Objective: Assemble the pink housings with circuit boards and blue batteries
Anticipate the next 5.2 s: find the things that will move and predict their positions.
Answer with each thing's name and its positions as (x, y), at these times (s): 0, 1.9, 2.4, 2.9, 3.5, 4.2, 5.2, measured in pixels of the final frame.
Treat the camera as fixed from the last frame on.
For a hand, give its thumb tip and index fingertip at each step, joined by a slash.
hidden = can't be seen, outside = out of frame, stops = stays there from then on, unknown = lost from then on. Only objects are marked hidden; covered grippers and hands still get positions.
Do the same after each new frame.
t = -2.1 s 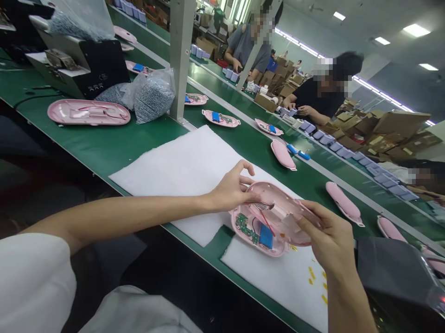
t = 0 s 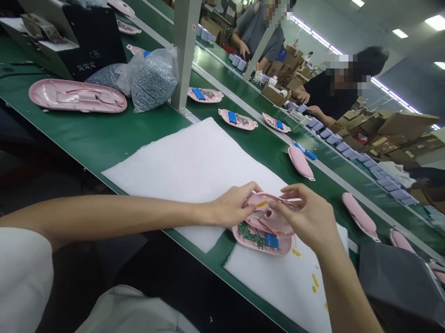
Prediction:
pink housing cover with wires: (270, 214) (322, 185) stops
pink housing cover with wires: hidden hidden hidden (287, 226) (292, 241) (273, 201) (283, 215)
pink housing with circuit board and blue battery: (238, 119) (287, 289) (260, 227) (268, 239) stops
left hand: (258, 205)/(261, 198) outside (277, 234)/(266, 220) (271, 211)/(272, 213) (268, 206)/(266, 209) (274, 203)/(273, 192) (290, 217)/(268, 213)

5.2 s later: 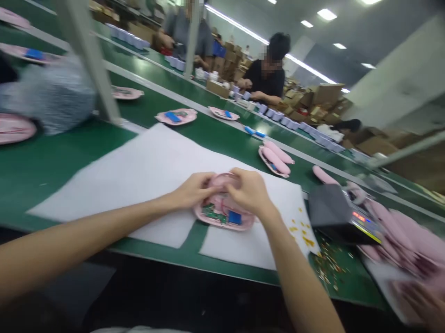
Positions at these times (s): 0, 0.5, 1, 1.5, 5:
pink housing cover with wires: (225, 190) (233, 193) (240, 196) (213, 186) (235, 143)
right hand: (226, 185)/(225, 183) (365, 245)/(344, 246) (385, 258)/(373, 261) (218, 184)/(219, 187) (246, 211)/(247, 201)

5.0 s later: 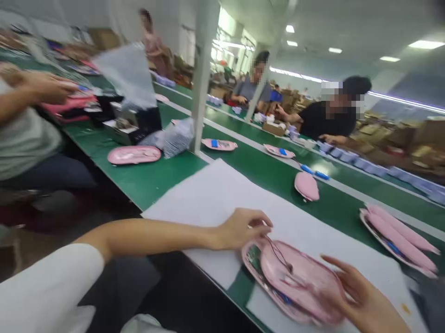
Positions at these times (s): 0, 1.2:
pink housing cover with wires: (302, 280) (293, 255)
right hand: (312, 270)/(311, 257) (313, 250)/(313, 250)

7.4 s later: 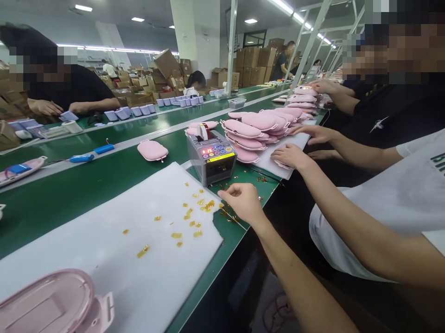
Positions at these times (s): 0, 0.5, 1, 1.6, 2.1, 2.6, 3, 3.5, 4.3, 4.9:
small yellow tape strip: hidden hidden (82, 259) outside outside outside hidden hidden hidden hidden
small yellow tape strip: hidden hidden (71, 214) outside outside (48, 324) (135, 285) (62, 321) outside hidden
right hand: (220, 192)/(228, 201) (228, 163)/(233, 169) (72, 264)/(83, 224) outside outside outside (124, 308)/(154, 285) outside outside unknown

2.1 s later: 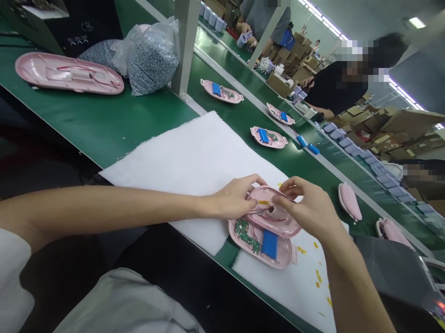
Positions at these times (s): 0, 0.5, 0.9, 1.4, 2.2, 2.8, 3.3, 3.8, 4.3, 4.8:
pink housing cover with wires: (274, 211) (277, 210) (283, 216) (278, 210) (275, 211) (279, 209) (284, 212) (269, 206) (263, 204) (260, 202)
small yellow tape strip: (281, 184) (307, 232) (331, 275) (327, 252) (320, 206) hidden hidden (276, 176) (265, 176) (257, 177)
left hand: (255, 203)/(266, 190) (267, 204)/(264, 202) (285, 198)/(276, 197) (268, 210)/(281, 199) (257, 207)/(269, 196) (286, 218)/(271, 190) (279, 215)/(271, 194) (248, 207)/(266, 199) (248, 205)/(260, 197) (251, 205)/(258, 200)
right hand: (274, 197)/(283, 194) (330, 227)/(326, 231) (335, 285)/(322, 282) (273, 207)/(260, 201) (307, 221)/(314, 220) unknown

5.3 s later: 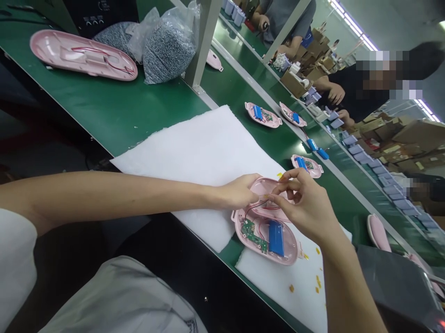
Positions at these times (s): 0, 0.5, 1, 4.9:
pink housing cover with wires: (272, 199) (270, 198) (273, 202) (391, 183)
small yellow tape strip: (280, 175) (279, 168) (299, 166) hidden
left hand: (259, 202)/(270, 193) (253, 203)/(267, 193) (271, 197)/(272, 191) (285, 225)/(285, 227)
right hand: (271, 194)/(282, 184) (264, 191)/(278, 179) (285, 190)/(297, 177) (328, 271)/(322, 267)

